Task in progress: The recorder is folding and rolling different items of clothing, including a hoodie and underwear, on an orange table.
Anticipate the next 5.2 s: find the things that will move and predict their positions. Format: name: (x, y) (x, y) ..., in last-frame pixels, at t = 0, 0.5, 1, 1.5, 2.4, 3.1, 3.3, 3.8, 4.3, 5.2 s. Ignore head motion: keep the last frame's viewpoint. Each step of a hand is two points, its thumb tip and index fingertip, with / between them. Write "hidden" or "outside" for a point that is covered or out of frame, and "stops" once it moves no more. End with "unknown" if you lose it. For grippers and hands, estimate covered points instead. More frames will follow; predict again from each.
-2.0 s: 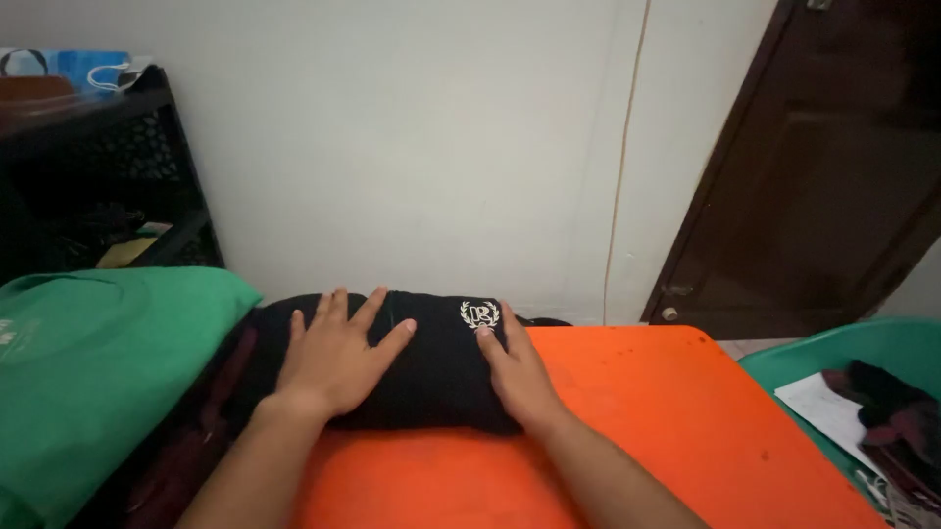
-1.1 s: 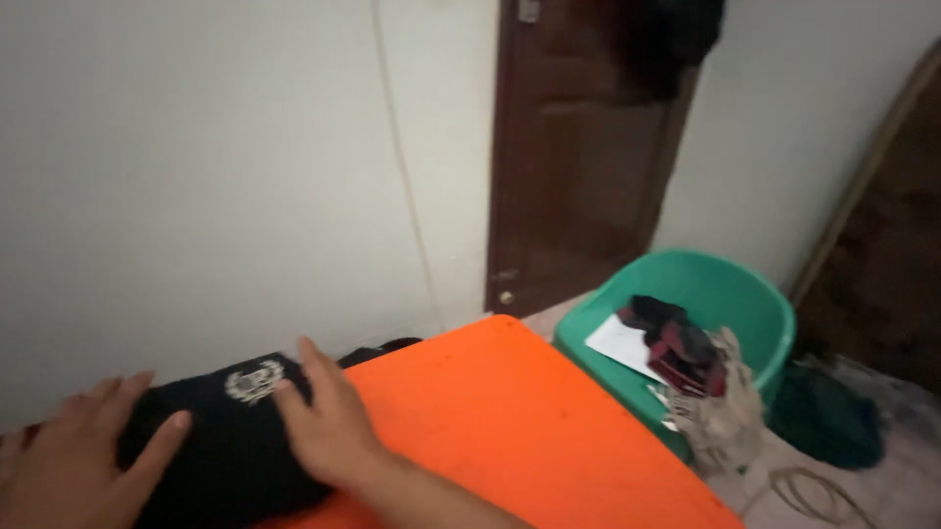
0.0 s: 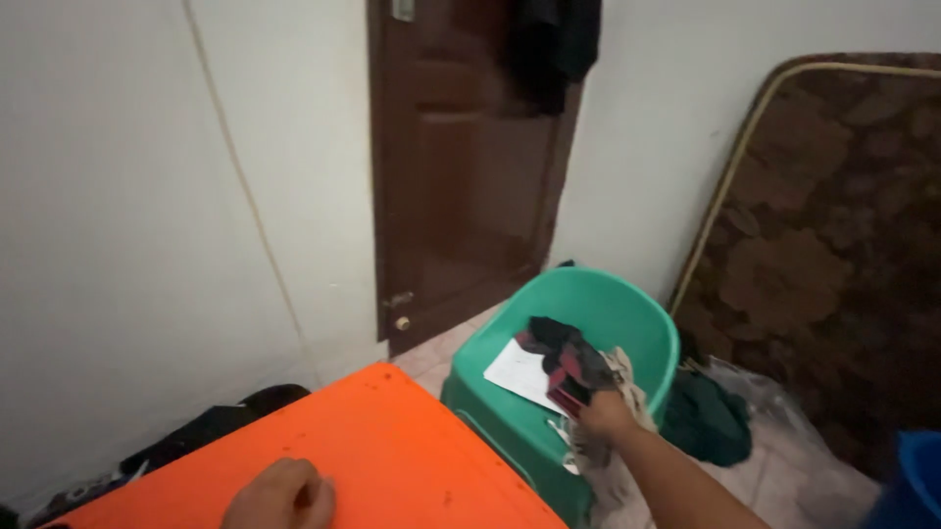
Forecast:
black underwear with pink waistband: (566, 364) (559, 365) (412, 337) (197, 478) outside (122, 419) (205, 397) (363, 383) (247, 413) (155, 489)
left hand: (320, 483)/(302, 492) (328, 479)/(312, 483) (260, 424)/(244, 396) (120, 470)/(167, 460) outside outside (43, 470)/outside (105, 513)/(85, 475) outside/(179, 513) outside
right hand: (586, 407)/(588, 392) (583, 349)/(574, 350) (408, 228)/(393, 203) (213, 310)/(209, 295) (132, 460)/(155, 458) (233, 303)/(226, 292) (326, 238)/(335, 235) (358, 270)/(349, 293) (299, 240)/(247, 208) (386, 359)/(382, 365)

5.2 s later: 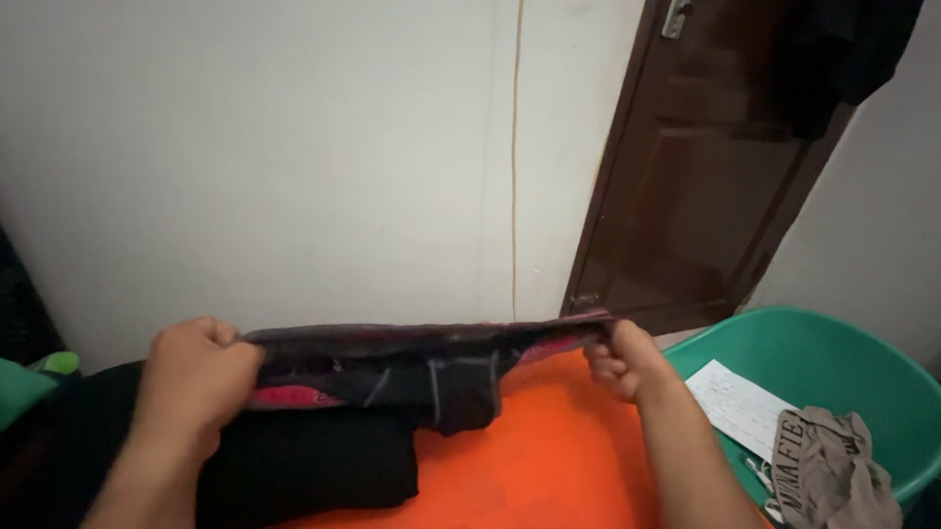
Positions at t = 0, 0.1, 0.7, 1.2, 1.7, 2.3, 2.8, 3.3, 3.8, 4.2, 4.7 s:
black underwear with pink waistband: (426, 375) (424, 356) (487, 364) (484, 384) (474, 411) (425, 361) (494, 366) (466, 351) (518, 393) (507, 344) (584, 391)
left hand: (232, 352)/(229, 346) (269, 342)/(266, 333) (318, 380)/(314, 375) (278, 370)/(285, 355) (265, 472)/(248, 439) (99, 315)/(131, 315) (218, 375)/(212, 350) (237, 364)/(233, 334) (237, 478)/(221, 490) (271, 356)/(252, 365) (378, 397)/(376, 397)
right hand: (601, 336)/(596, 341) (600, 307)/(582, 300) (694, 273)/(640, 255) (628, 295)/(608, 287) (655, 300)/(674, 314) (657, 300)/(648, 294) (746, 247)/(740, 230) (723, 249)/(709, 232) (768, 221)/(760, 205) (742, 222)/(744, 210) (780, 222)/(781, 211)

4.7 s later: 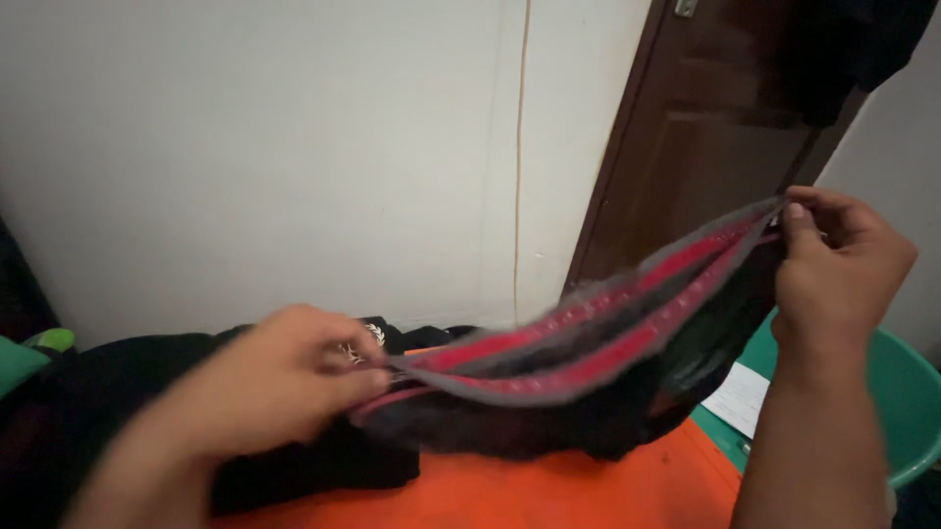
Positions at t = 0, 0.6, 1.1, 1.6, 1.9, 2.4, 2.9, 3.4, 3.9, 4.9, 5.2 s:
black underwear with pink waistband: (588, 375) (602, 378) (531, 363) (471, 316) (449, 338) (495, 292) (525, 266) (532, 322) (540, 310) (549, 436) (584, 478)
left hand: (380, 378)/(378, 378) (561, 397)/(515, 289) (516, 325)/(530, 338) (419, 203)/(421, 228) (437, 208)/(444, 228) (411, 169)/(409, 182) (415, 163)/(432, 187) (454, 157)/(435, 213) (419, 168)/(437, 185) (478, 389)/(477, 418) (533, 430)/(538, 430)
right hand: (792, 207)/(794, 195) (594, 298)/(578, 287) (528, 418)/(560, 388) (608, 410)/(648, 411) (548, 432)/(529, 401) (594, 302)/(610, 298) (646, 308)/(657, 292) (693, 348)/(662, 339) (672, 300)/(669, 289) (675, 497)/(664, 421) outside/(700, 523)

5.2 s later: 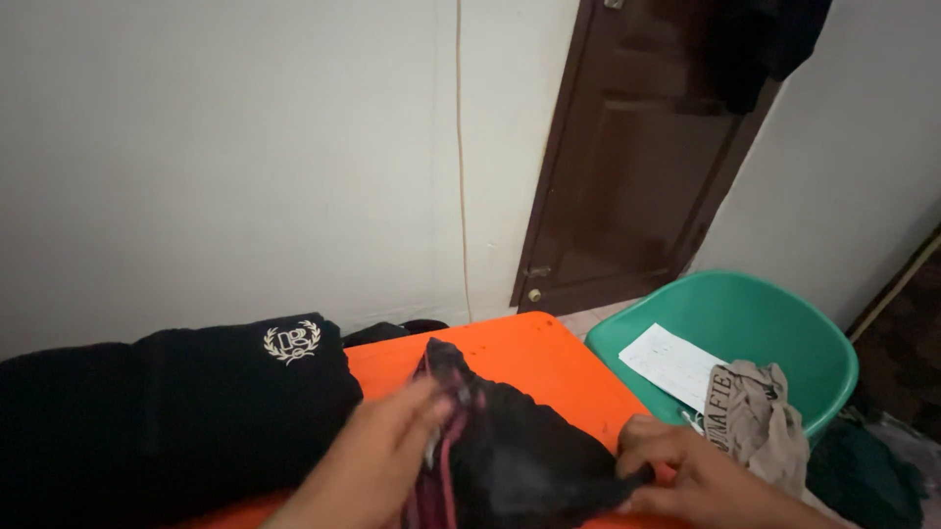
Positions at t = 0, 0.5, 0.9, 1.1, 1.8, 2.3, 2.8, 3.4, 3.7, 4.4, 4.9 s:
black underwear with pink waistband: (515, 456) (490, 442) (483, 434) (498, 438) (483, 425) (489, 436) (504, 446) (499, 435) (499, 436) (491, 418) (508, 433)
left hand: (458, 413)/(466, 413) (417, 354)/(408, 360) (412, 358)/(403, 332) (440, 409)/(455, 379) (420, 473)/(419, 468) (419, 417)/(407, 431) (477, 450)/(434, 429) (397, 464)/(408, 422) (407, 449)/(416, 440) (432, 434)/(427, 412) (470, 453)/(424, 443)
right hand: (622, 513)/(626, 485) (582, 427)/(575, 443) (591, 457)/(582, 426) (589, 457)/(580, 402) (600, 423)/(594, 419) (600, 393)/(591, 391) (596, 412)/(591, 406) (603, 389)/(599, 383) (594, 400)/(592, 392) (576, 419)/(566, 404) (579, 415)/(584, 399)

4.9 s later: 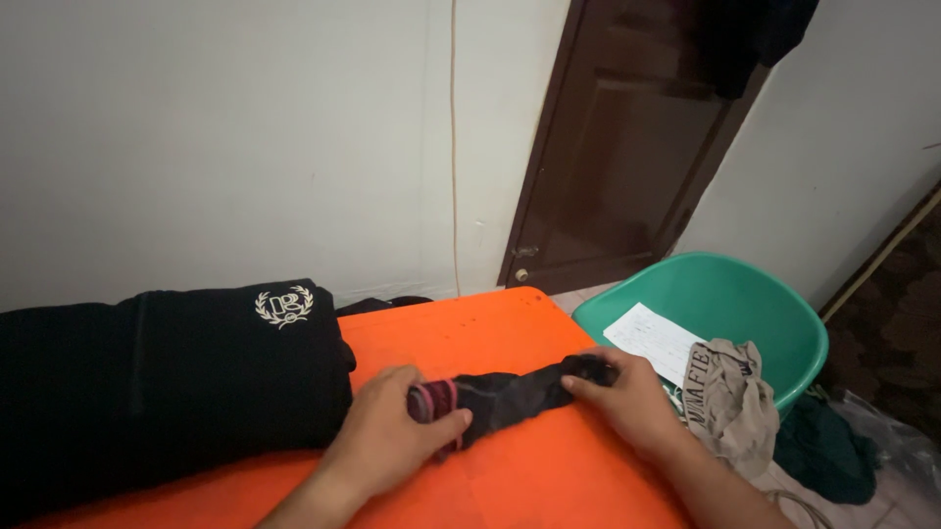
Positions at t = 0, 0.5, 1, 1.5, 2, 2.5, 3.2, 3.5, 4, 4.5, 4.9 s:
black underwear with pink waistband: (500, 398) (483, 407) (457, 398) (456, 411) (469, 407) (469, 403) (456, 411) (461, 412) (469, 424) (452, 437) (459, 437)
left hand: (463, 416)/(417, 407) (440, 406)/(445, 400) (404, 394)/(428, 379) (425, 408)/(440, 398) (414, 411)/(432, 402) (417, 408)/(422, 406) (423, 411)/(430, 409) (421, 413)/(427, 401) (431, 433)/(429, 400) (451, 434)/(446, 395) (441, 399)/(448, 411)
right hand: (568, 382)/(573, 367) (552, 375)/(567, 369) (511, 381)/(509, 350) (501, 393)/(497, 368) (517, 370)/(510, 348) (522, 362)/(518, 336) (484, 421)/(478, 374) (476, 406)/(489, 383) (466, 452)/(465, 409) (466, 457)/(438, 410) (472, 454)/(449, 420)

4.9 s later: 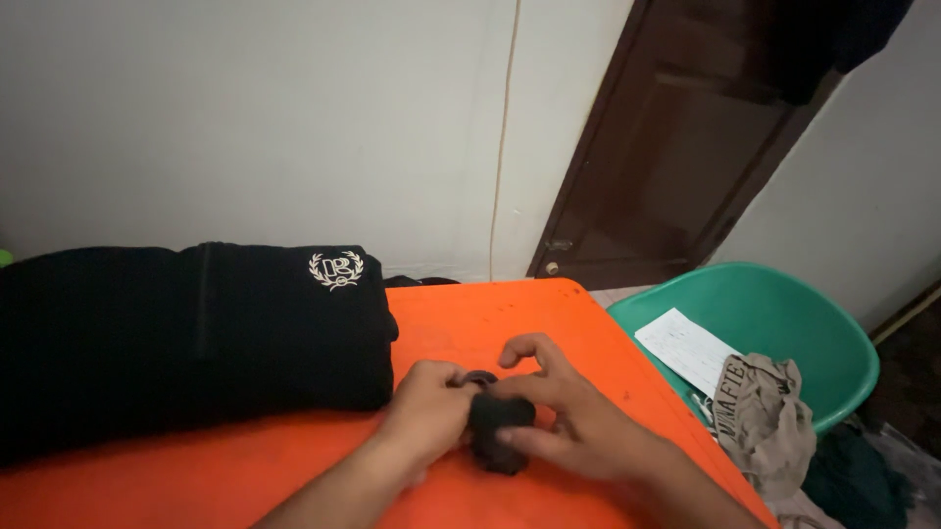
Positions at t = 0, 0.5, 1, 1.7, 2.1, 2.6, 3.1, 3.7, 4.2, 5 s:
black underwear with pink waistband: (497, 423) (491, 418) (523, 404) (516, 387) (527, 388) (525, 403) (537, 389) (523, 386) (532, 376) (565, 391)
left hand: (479, 384)/(485, 397) (478, 387)/(488, 388) (497, 407)/(495, 391) (493, 410)/(496, 372) (495, 441)/(488, 437) (505, 406)/(501, 372) (517, 419)/(505, 409) (504, 402)/(491, 399) (528, 413)/(510, 408) (510, 443)/(510, 377)
right hand: (511, 441)/(492, 405) (507, 437)/(485, 398) (517, 413)/(542, 393) (516, 401)/(523, 371) (522, 388)/(531, 359) (531, 428)/(503, 365) (524, 402)/(514, 365) (511, 388)/(506, 361) (520, 391)/(516, 344) (593, 342)/(574, 321)

